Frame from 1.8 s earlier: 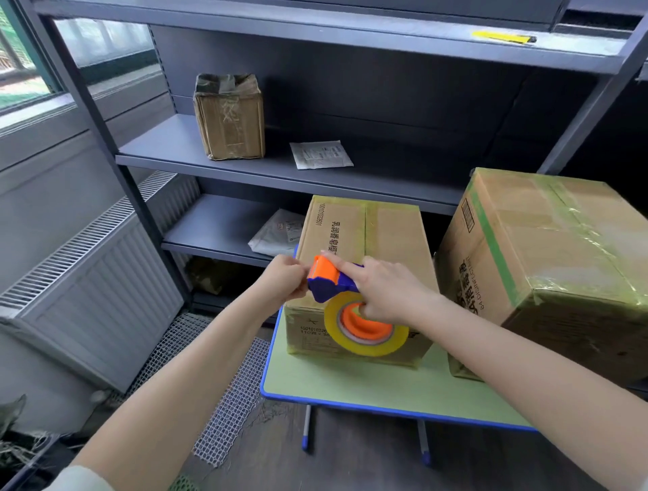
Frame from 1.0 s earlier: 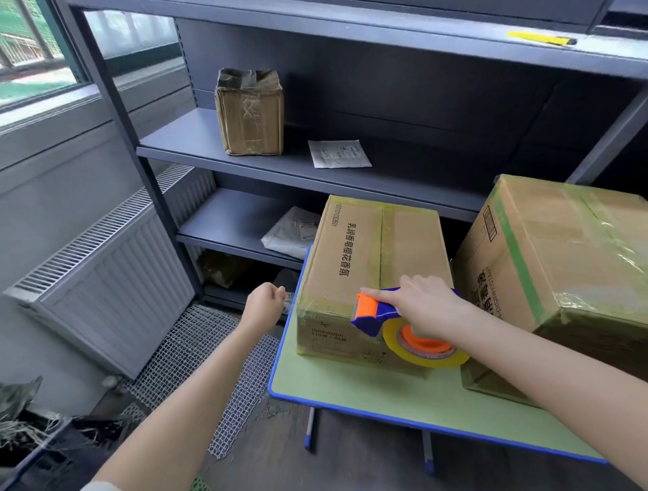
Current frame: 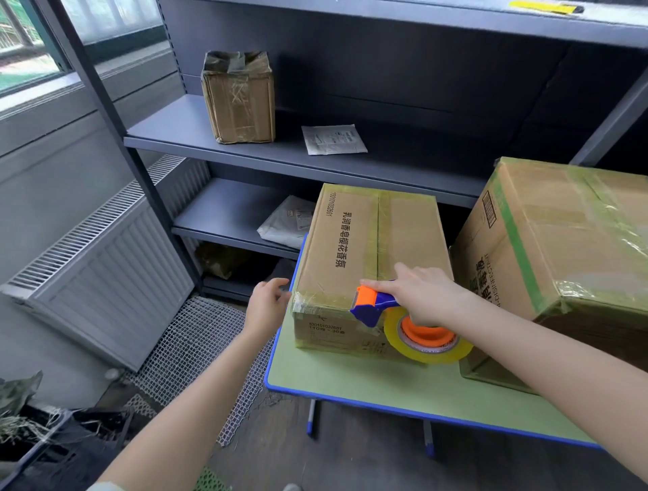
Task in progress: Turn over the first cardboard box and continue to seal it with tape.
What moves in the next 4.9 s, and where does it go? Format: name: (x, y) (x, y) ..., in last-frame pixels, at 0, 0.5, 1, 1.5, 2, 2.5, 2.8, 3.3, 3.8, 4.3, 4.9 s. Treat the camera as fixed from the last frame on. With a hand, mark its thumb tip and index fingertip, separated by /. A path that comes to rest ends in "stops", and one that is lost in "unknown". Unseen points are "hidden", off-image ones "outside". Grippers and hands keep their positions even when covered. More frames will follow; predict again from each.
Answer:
orange and blue tape dispenser: (412, 324) (404, 328) (384, 328) (453, 330) (460, 342) (427, 347) (483, 355) (483, 361) (496, 370) (517, 387) (504, 414)
smaller flat cardboard box: (372, 259) (371, 259) (355, 258) (366, 265) (377, 267) (356, 268) (359, 275) (369, 275) (372, 273) stops
left hand: (286, 292)/(285, 279) (318, 325)/(336, 304) (307, 312)/(311, 294) (316, 309)/(310, 291) (368, 318)/(373, 304) (322, 319)/(338, 305) (319, 319)/(336, 303) (401, 341)/(399, 318) (388, 328)/(398, 317) (384, 329)/(398, 321) (403, 354)/(408, 326)
right hand: (406, 299)/(356, 267) (398, 303)/(354, 266) (380, 303)/(332, 268) (442, 296)/(391, 263) (443, 311)/(400, 276) (421, 314)/(373, 279) (472, 329)/(424, 284) (467, 333)/(429, 290) (479, 345)/(440, 301) (492, 355)/(446, 315) (477, 377)/(431, 351)

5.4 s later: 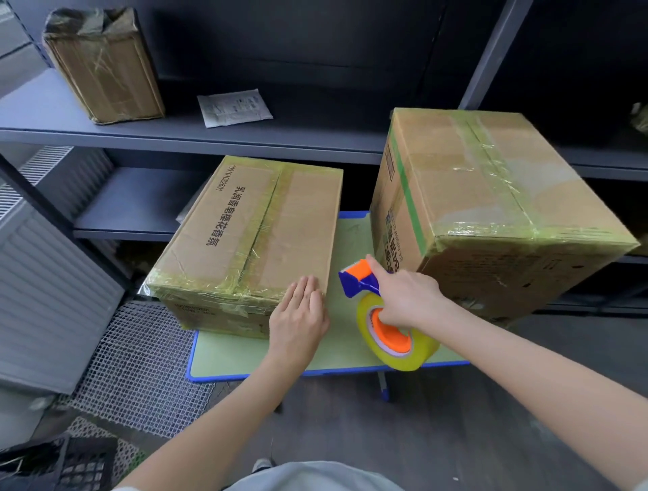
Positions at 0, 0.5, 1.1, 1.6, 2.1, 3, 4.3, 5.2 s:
orange and blue tape dispenser: (388, 319) (274, 217) (248, 235) (275, 233) stops
smaller flat cardboard box: (251, 243) (252, 255) (255, 258) (279, 255) (282, 256) (281, 251) (278, 257) (267, 252)
left hand: (318, 310)/(316, 300) (232, 290)/(223, 286) (219, 296)/(221, 279) (215, 298)/(215, 290) (193, 300)/(195, 317) (166, 318)/(181, 310) (330, 298)/(331, 279) (313, 298)/(317, 281)
right hand: (377, 300)/(366, 243) (300, 236)/(264, 182) (265, 264)/(230, 226) (251, 271)/(234, 250) (202, 310)/(197, 288) (211, 304)/(192, 280) (341, 296)/(330, 262) (348, 289)/(321, 276)

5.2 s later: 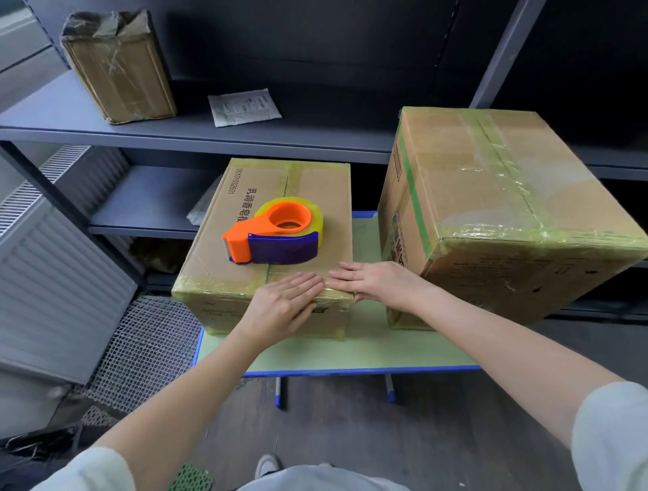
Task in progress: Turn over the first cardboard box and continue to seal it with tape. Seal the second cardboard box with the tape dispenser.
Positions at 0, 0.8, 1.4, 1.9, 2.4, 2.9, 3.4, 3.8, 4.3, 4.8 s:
orange and blue tape dispenser: (275, 231) (275, 231) (275, 231) (265, 230) (264, 229) (313, 181) (496, 166) (529, 172) (519, 173) (540, 189)
large cardboard box with green stripe: (496, 213) (496, 213) (496, 213) (496, 213) (496, 213) (496, 213) (496, 213) (496, 213) (496, 213) (493, 236)
left hand: (316, 299)/(320, 281) (327, 298)/(323, 275) (275, 297)/(275, 272) (255, 270)/(259, 266) (247, 246)/(238, 216) (284, 198)/(276, 161) (452, 172)/(455, 129) (447, 163)/(455, 142) (405, 189)/(434, 171) (420, 215)/(443, 178)
right hand: (351, 290)/(324, 276) (342, 305)/(324, 267) (308, 303)/(308, 283) (289, 268)/(296, 238) (276, 253)/(285, 231) (315, 204)/(324, 177) (491, 184)/(502, 161) (523, 189)/(532, 154) (516, 208)/(548, 163) (533, 215)/(599, 192)

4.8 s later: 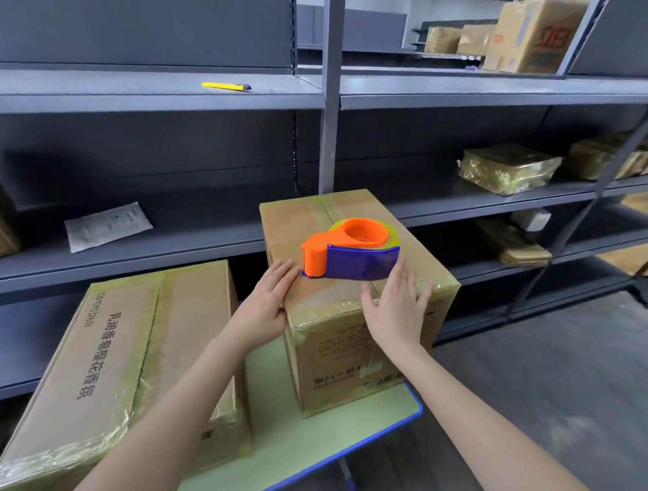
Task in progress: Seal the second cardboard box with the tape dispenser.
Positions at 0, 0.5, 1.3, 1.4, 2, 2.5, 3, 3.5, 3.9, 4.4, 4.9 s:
orange and blue tape dispenser: (352, 249) (352, 249) (352, 249) (352, 249) (352, 249) (352, 249) (352, 249) (376, 244) (372, 246) (362, 229) (324, 239)
large cardboard box with green stripe: (352, 302) (334, 308) (322, 312) (321, 311) (319, 308) (337, 309) (346, 311) (342, 306) stops
left hand: (281, 303)/(295, 264) (308, 349)/(307, 300) (265, 256)/(254, 240) (265, 254)/(256, 238) (264, 247)/(257, 232) (270, 270)/(248, 256) (280, 298)/(244, 290) (411, 278)/(384, 267) (388, 275)/(380, 268) (319, 222)/(318, 235) (264, 240)/(268, 237)
right hand: (368, 280)/(405, 251) (392, 291)/(398, 265) (396, 299)/(424, 277) (397, 300)/(425, 276) (402, 295)/(425, 270) (418, 272)/(424, 247) (406, 252)/(398, 229) (403, 243)/(368, 217) (392, 246)/(370, 236) (363, 199)/(341, 206) (321, 240)/(283, 189)

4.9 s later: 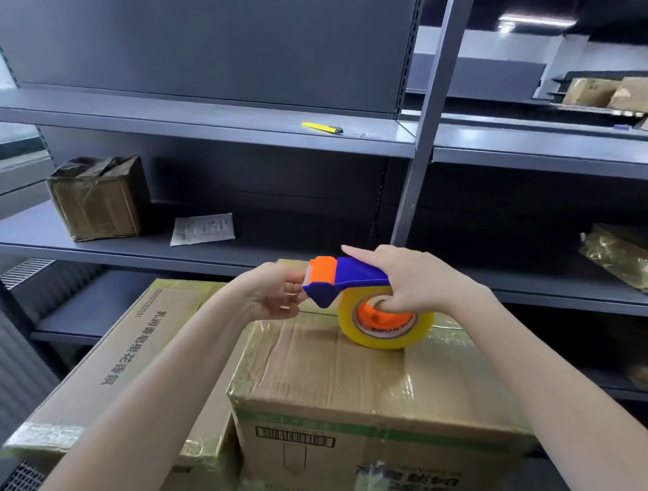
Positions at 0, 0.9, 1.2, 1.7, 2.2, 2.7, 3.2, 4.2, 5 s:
orange and blue tape dispenser: (371, 301) (338, 285) (362, 292) (364, 298) (366, 299) (364, 300) (360, 299) (466, 298) (458, 312)
large cardboard box with green stripe: (370, 385) (370, 385) (370, 385) (370, 385) (370, 385) (375, 378) (378, 380) (394, 374) (383, 377)
left hand: (309, 283)/(312, 283) (253, 270)/(244, 271) (241, 295)/(239, 294) (250, 310)/(244, 312) (268, 318)/(257, 333) (302, 312)/(283, 282) (333, 332)/(307, 293) (345, 333)/(307, 284) (427, 360)/(388, 299)
right hand: (367, 300)/(340, 238) (333, 271)/(291, 235) (351, 275)/(306, 252) (350, 281)/(307, 258) (351, 282)/(310, 258) (351, 279)/(311, 256) (343, 276)/(304, 257) (453, 284)/(402, 261) (438, 293)/(392, 273)

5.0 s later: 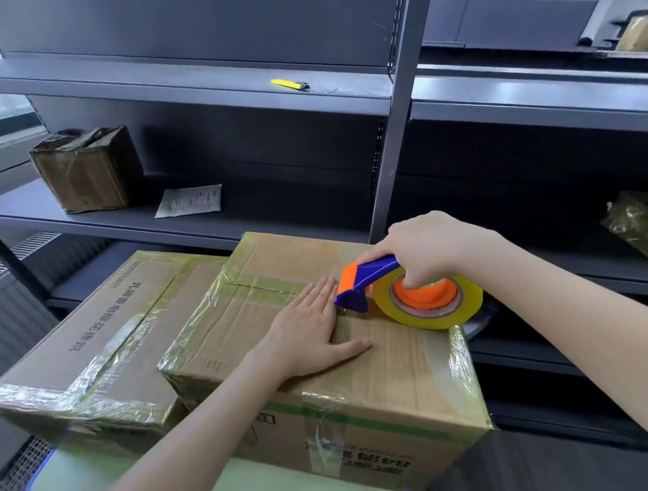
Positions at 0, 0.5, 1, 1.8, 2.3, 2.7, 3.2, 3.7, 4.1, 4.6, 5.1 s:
orange and blue tape dispenser: (412, 291) (398, 293) (409, 294) (486, 310) (490, 323) (536, 329) (533, 334) (565, 348) (543, 369) (512, 357) (506, 343)
large cardboard box with green stripe: (329, 356) (305, 358) (309, 361) (312, 357) (304, 358) (314, 352) (320, 348) (336, 344) (343, 340) (356, 342) (338, 352)
left hand: (370, 341)/(344, 275) (346, 336)/(327, 274) (346, 334)/(327, 273) (420, 353)/(386, 285) (431, 362)/(391, 290) (454, 358)/(400, 284) (470, 354)/(439, 288) (459, 353)/(433, 283) (448, 366)/(434, 318) (467, 362)/(459, 294) (467, 365)/(456, 301)
right hand: (389, 269)/(342, 247) (382, 271)/(331, 248) (401, 282)/(344, 253) (468, 296)/(412, 268) (482, 312)/(428, 272) (518, 312)/(468, 276) (520, 317)/(471, 277) (553, 335)/(502, 287) (536, 350)/(481, 311) (505, 335)/(449, 307) (504, 322)/(441, 302)

